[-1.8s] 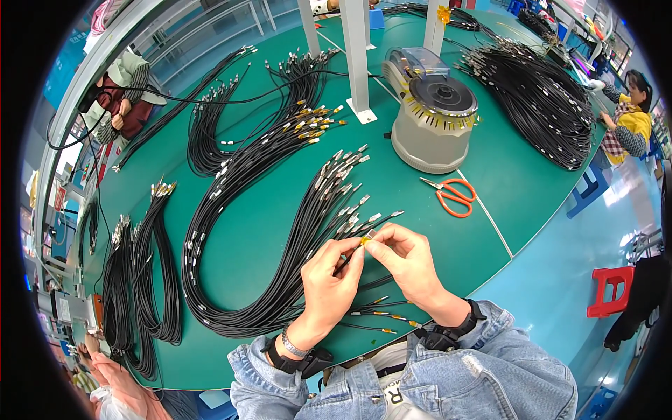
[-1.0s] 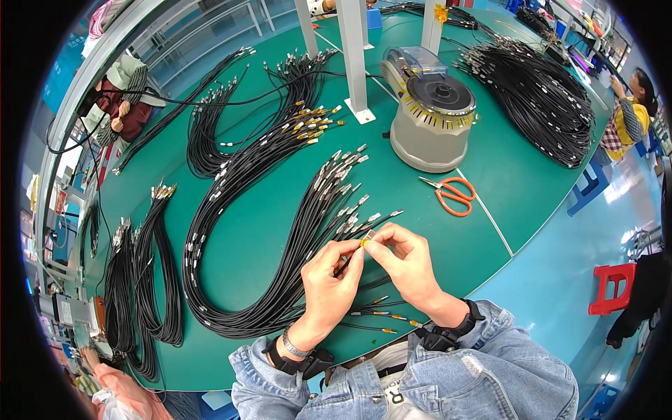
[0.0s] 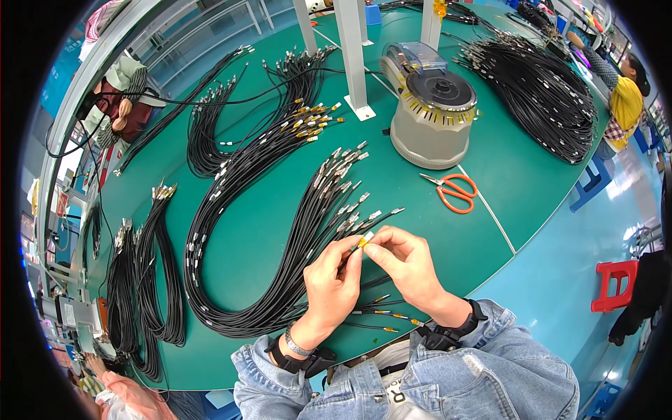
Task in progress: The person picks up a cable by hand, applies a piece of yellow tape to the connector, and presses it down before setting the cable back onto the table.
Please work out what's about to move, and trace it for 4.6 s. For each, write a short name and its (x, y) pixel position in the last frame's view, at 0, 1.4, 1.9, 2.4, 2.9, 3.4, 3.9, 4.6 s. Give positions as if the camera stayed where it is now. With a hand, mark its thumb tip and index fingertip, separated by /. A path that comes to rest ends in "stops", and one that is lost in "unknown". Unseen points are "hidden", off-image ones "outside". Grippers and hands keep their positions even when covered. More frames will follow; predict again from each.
black cable with metal connector: (348, 259) (357, 248) (358, 250) (359, 256) (355, 264) (363, 255) (354, 264) (363, 256)
left hand: (357, 251)/(357, 238) (356, 249)/(359, 252) (356, 249)/(360, 258) (356, 248)/(364, 265) (353, 248)/(362, 270) (367, 250)/(373, 260) (371, 256)/(364, 254) (362, 248)/(371, 258)

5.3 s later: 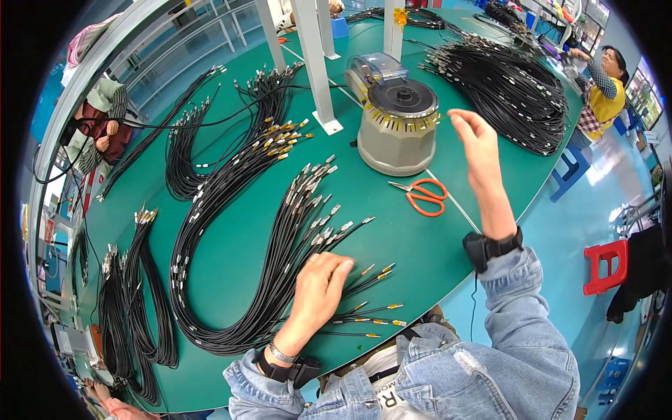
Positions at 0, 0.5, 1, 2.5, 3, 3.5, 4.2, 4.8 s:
black cable with metal connector: hidden hidden (313, 247) (323, 271) (324, 273) (325, 274) (331, 279) (325, 274)
piece of yellow tape: (439, 119) (443, 98) (425, 171) (338, 256) (338, 257) (338, 258) (342, 257) (337, 260)
left hand: (352, 273)/(349, 268) (321, 259)/(317, 254) (316, 257)/(310, 252) (336, 266)/(331, 260) (335, 267)/(331, 263) (338, 268)/(331, 265) (337, 270)/(333, 257) (334, 268)/(331, 254)
right hand: (450, 122)/(444, 118) (450, 104)/(445, 108) (433, 171)/(432, 178) (344, 263)/(345, 261) (343, 263)/(345, 262) unknown

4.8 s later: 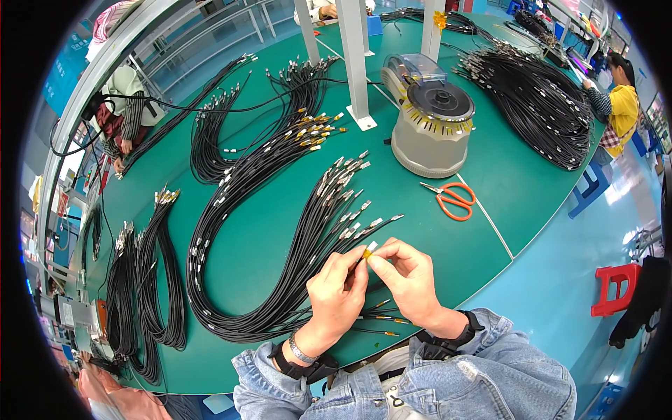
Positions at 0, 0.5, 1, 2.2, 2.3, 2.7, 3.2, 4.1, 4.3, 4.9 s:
left hand: (363, 262)/(362, 248) (363, 265)/(360, 253) (365, 264)/(366, 253) (359, 258)/(357, 253) (360, 260)/(356, 256) (360, 261)/(359, 263) (361, 262)/(363, 266) (358, 257)/(368, 272) (365, 261)/(370, 268) (369, 265)/(365, 262)

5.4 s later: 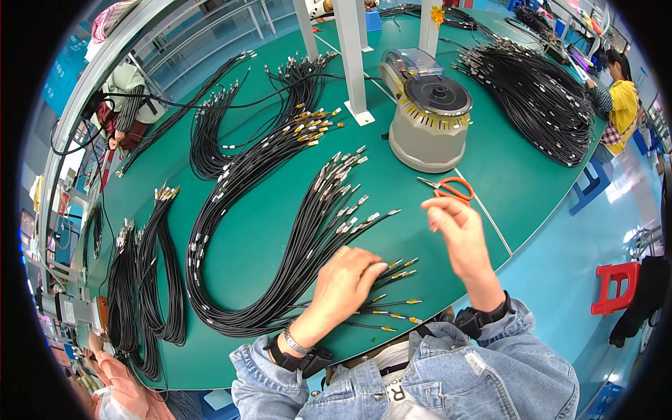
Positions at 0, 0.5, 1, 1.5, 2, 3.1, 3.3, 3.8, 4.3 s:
black cable with metal connector: hidden hidden (341, 239) (353, 253) (346, 265) (351, 267) (350, 268) (346, 269) (353, 263)
piece of yellow tape: hidden hidden (470, 116) (392, 249) (360, 252) (364, 252) (362, 252) stops
left hand: (376, 266)/(373, 259) (347, 244)/(343, 237) (346, 243)/(341, 241) (358, 253)/(359, 245) (354, 259)/(352, 253) (355, 259)/(358, 247) (354, 258)/(355, 246) (353, 261)/(353, 252) (360, 264)/(356, 253)
right hand: (431, 214)/(423, 210) (484, 130)/(477, 130) (474, 119)/(470, 124) (401, 251)/(401, 255) (364, 261)/(364, 260) stops

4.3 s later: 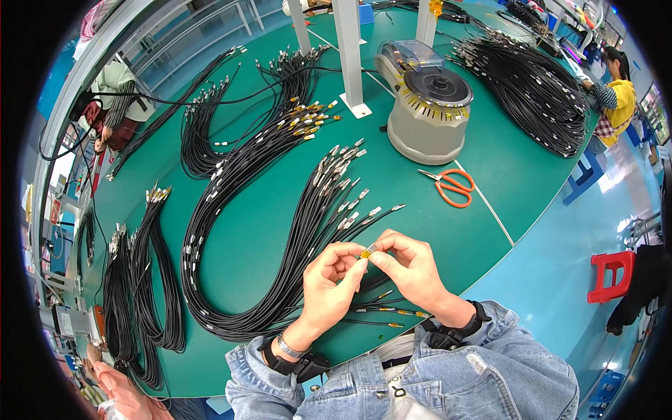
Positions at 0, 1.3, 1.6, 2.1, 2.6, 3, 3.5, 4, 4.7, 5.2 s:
black cable with metal connector: (357, 260) (359, 257) (360, 257) (359, 262) (360, 267) (359, 270) (361, 275) (367, 266) stops
piece of yellow tape: (365, 254) (363, 249) (364, 250) (366, 252) (365, 258) (364, 261) (370, 260) (371, 257) (381, 258) (381, 258)
left hand: (364, 261)/(360, 249) (358, 256)/(359, 258) (357, 255)/(360, 261) (357, 255)/(364, 267) (359, 260)/(364, 276) (358, 261)/(363, 279) (367, 256)/(376, 271) (369, 258)/(377, 271) (338, 248)/(335, 235) (334, 245)/(327, 239)
right hand: (372, 258)/(369, 253) (371, 256)/(368, 254) (371, 256)/(369, 255) (372, 256)/(371, 258) (370, 259)/(366, 256) (372, 257)/(363, 257) (380, 251)/(368, 255) (379, 247)/(370, 252) (471, 144)/(464, 142) (464, 106)/(460, 112)

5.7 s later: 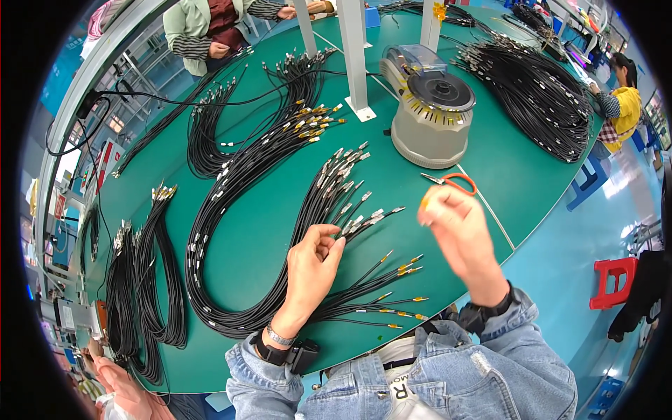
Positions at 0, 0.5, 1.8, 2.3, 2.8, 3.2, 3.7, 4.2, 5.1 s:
black cable with metal connector: (334, 238) (340, 253) (344, 259) (344, 263) (343, 257) (342, 254) (339, 260) (348, 256) (349, 265)
piece of yellow tape: (424, 203) (358, 248) (358, 246) (357, 246) (354, 248) (352, 246) (354, 246) (354, 250) (355, 256)
left hand: (340, 240)/(336, 239) (349, 251)/(349, 248) (352, 257)/(348, 242) (350, 254)/(350, 240) (350, 257)/(349, 245) (348, 254)/(347, 242) (348, 256)/(344, 250) (348, 256)/(347, 257) (349, 261)/(355, 275)
right hand: (429, 208)/(431, 213) (364, 254)/(362, 254) (363, 249)/(362, 250) (364, 250)/(361, 249) (362, 250)/(358, 248) (361, 253)/(356, 250) (362, 254)/(359, 254) stops

